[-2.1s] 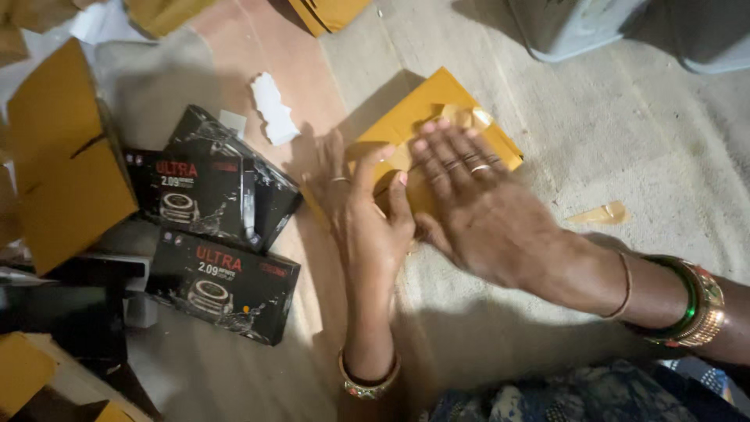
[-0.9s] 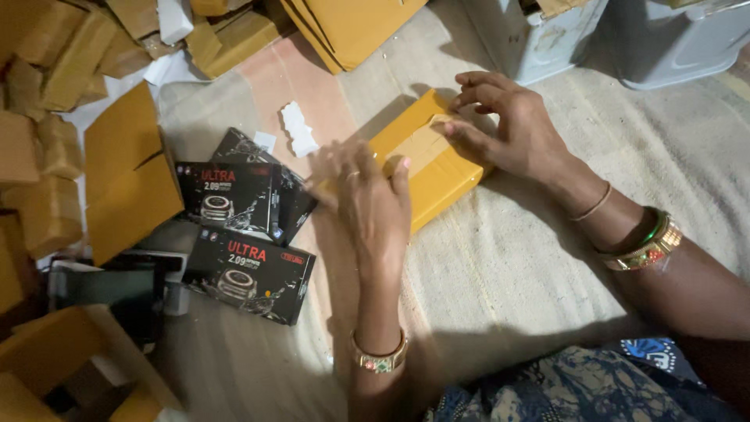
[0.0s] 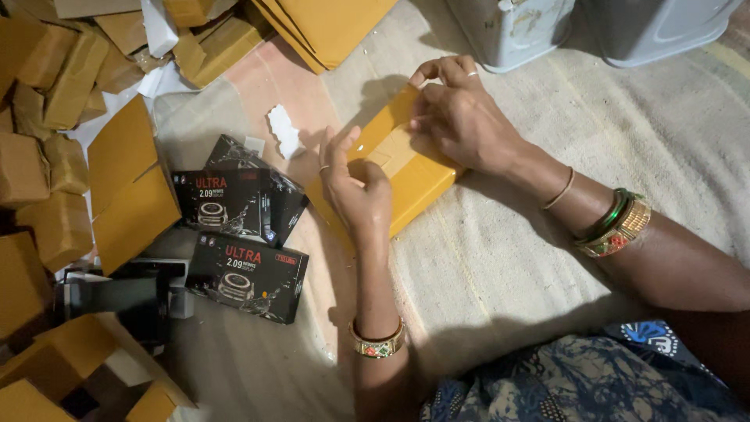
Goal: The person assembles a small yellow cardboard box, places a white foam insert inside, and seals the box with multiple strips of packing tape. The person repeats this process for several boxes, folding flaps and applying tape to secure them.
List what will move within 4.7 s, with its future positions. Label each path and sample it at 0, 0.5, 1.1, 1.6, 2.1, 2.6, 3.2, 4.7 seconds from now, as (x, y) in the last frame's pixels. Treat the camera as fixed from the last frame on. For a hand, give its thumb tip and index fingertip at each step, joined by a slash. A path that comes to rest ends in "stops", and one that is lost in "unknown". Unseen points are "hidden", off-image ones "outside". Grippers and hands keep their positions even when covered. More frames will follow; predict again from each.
small yellow cardboard box: (393, 166) (405, 162) (412, 163) (410, 168) (472, 172) (472, 172) (472, 172) (374, 157)
strip of brown packing tape: (395, 150) (541, 127) (551, 183) (568, 169) (557, 179) stops
strip of brown packing tape: hidden hidden hidden hidden hidden outside (598, 30) (412, 151)
left hand: (359, 170)/(357, 133) (352, 152)/(346, 131) (364, 152)/(347, 131) (362, 154)/(346, 134) (442, 63)/(396, 8) outside (489, 32)/outside (392, 182)/(371, 168)
right hand: (419, 134)/(421, 116) (562, 77)/(566, 77) (579, 167)/(621, 107) (510, 239)/(511, 220) outside outside (644, 38)/(644, 39) (421, 136)/(418, 129)

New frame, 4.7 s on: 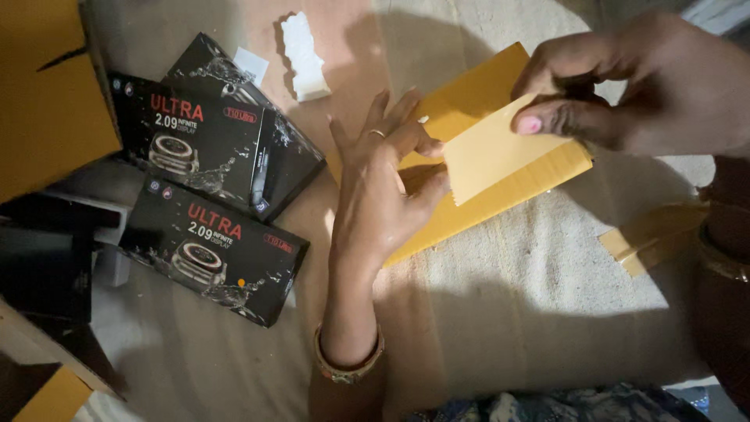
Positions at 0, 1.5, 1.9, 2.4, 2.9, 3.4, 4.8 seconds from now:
small yellow cardboard box: (475, 158) (469, 153) (456, 157) (454, 151) (447, 149) (457, 135) (441, 157)
strip of brown packing tape: (504, 150) (497, 128) (513, 125) (507, 141) (491, 159) (499, 172) (499, 172)
left hand: (452, 179)/(430, 154) (436, 172)/(431, 166) (426, 169)/(413, 128) (404, 140)/(371, 77) (410, 118)/(367, 71) (375, 122)/(334, 61) (679, 16)/outside

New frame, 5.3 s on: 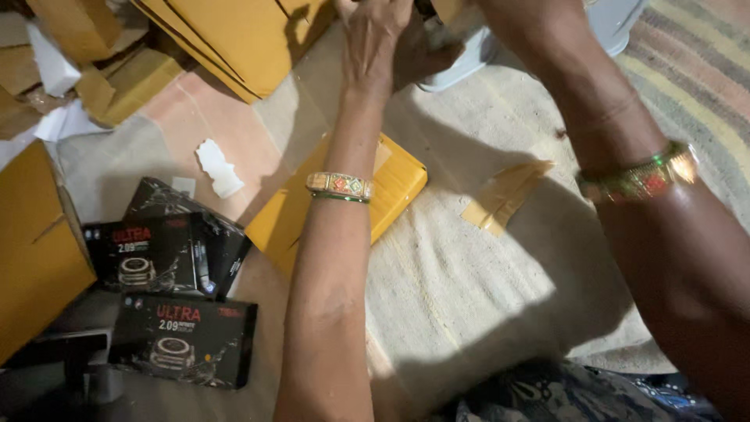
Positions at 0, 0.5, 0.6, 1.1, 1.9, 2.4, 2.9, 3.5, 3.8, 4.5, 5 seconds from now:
small yellow cardboard box: (363, 199) (363, 199) (363, 199) (363, 199) (363, 199) (363, 199) (363, 199) (363, 199) (363, 199) (363, 199) (351, 191)
strip of brown packing tape: hidden (516, 45) (544, 43) (309, 68) (306, 210) (312, 213) (306, 206) (314, 216) (312, 215) (304, 225) (302, 237)

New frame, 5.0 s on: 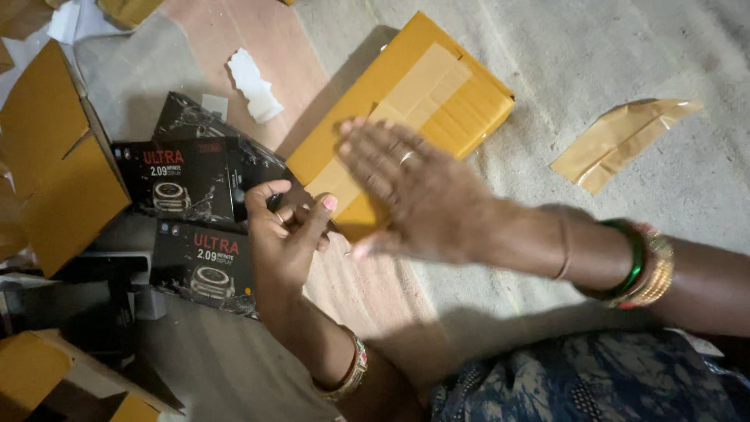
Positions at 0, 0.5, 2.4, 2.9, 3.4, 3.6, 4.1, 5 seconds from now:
small yellow cardboard box: (401, 123) (389, 133) (401, 125) (401, 125) (386, 141) (389, 146) (453, 125) (418, 166)
strip of brown packing tape: (346, 173) (352, 154) (322, 171) (322, 171) (346, 156) (348, 169) (456, 193) (433, 227)
strip of brown packing tape: hidden hidden hidden outside outside outside (722, 16) (403, 112)
right hand: (350, 245)/(334, 142) (365, 190)/(386, 72) unknown

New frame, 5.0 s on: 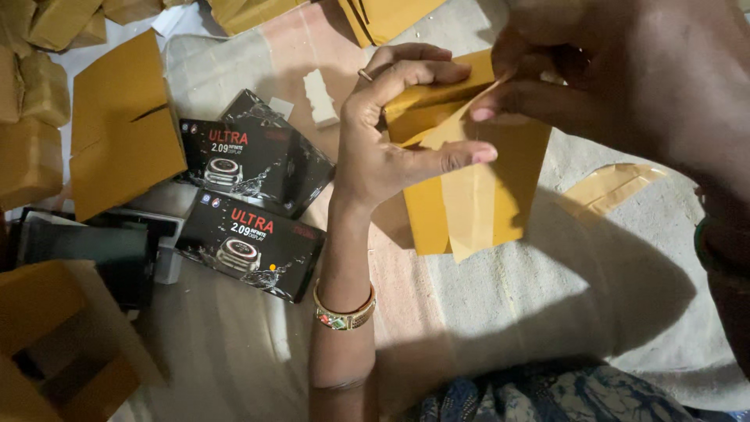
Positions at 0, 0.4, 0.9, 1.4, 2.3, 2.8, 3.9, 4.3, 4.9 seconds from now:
small yellow cardboard box: (469, 164) (475, 158) (466, 164) (468, 154) (470, 145) (469, 139) (539, 125) stops
strip of brown packing tape: (471, 213) (471, 206) (465, 203) (469, 192) (473, 176) (474, 173) (527, 162) stops
strip of brown packing tape: (466, 123) (462, 97) (465, 130) (474, 128) (450, 103) (449, 92) (420, 75) stops
strip of brown packing tape: hidden hidden hidden hidden hidden hidden hidden outside (616, 60)
left hand: (488, 153)/(459, 81) (474, 132)/(452, 96) (465, 153)/(446, 115) (469, 139)/(449, 115) (439, 113)/(431, 93) (382, 103)/(407, 81) (560, 40)/outside (535, 13)/outside (566, 52)/outside
right hand: (499, 108)/(519, 73) (507, 121)/(550, 14) (474, 173)/(479, 104) (478, 156)/(484, 111) (487, 87)/(470, 73) (530, 45)/(507, 56) unknown

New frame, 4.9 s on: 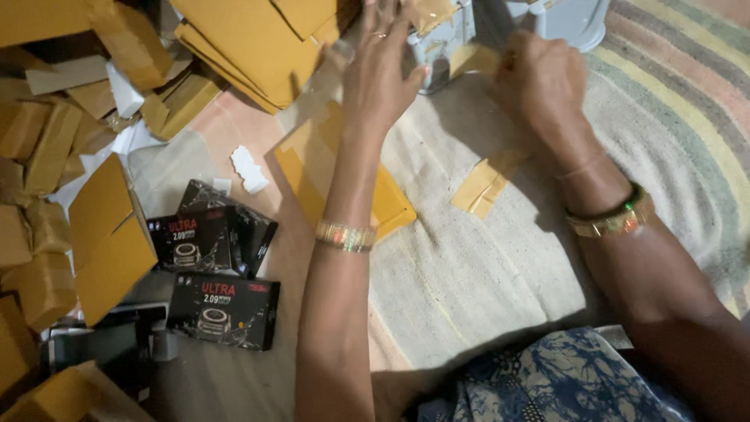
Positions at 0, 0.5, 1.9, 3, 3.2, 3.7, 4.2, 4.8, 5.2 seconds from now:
small yellow cardboard box: (334, 173) (334, 173) (335, 176) (299, 184) (314, 183) (311, 182) (320, 176) (293, 164) (301, 167)
strip of brown packing tape: (346, 199) (346, 199) (339, 172) (315, 189) (329, 190) (330, 197) (342, 194) (310, 181) (328, 189)
strip of brown packing tape: (307, 129) (307, 129) (395, 225) (370, 234) (378, 232) (371, 227) (364, 213) (356, 213) (358, 218)
strip of brown packing tape: (475, 59) (318, 76) (481, 47) (297, 170) (291, 160) (297, 147) (311, 158) (281, 149) (286, 140)
left hand: (422, 70)/outside (330, 239)/(284, 236) (331, 151)/(297, 91) (313, 190)/(281, 129) (321, 164)/(287, 123) (317, 167)/(281, 146) (319, 167)/(296, 158) (239, 169)/(219, 139) (297, 185)/(278, 156)
right hand: (499, 58)/(508, 59) (343, 95)/(346, 86) (471, 49)/(467, 52) (323, 141)/(312, 117) (327, 145)/(313, 115) (327, 187)/(288, 131) (324, 192)/(310, 136) (301, 118)/(297, 96) (314, 164)/(301, 153)

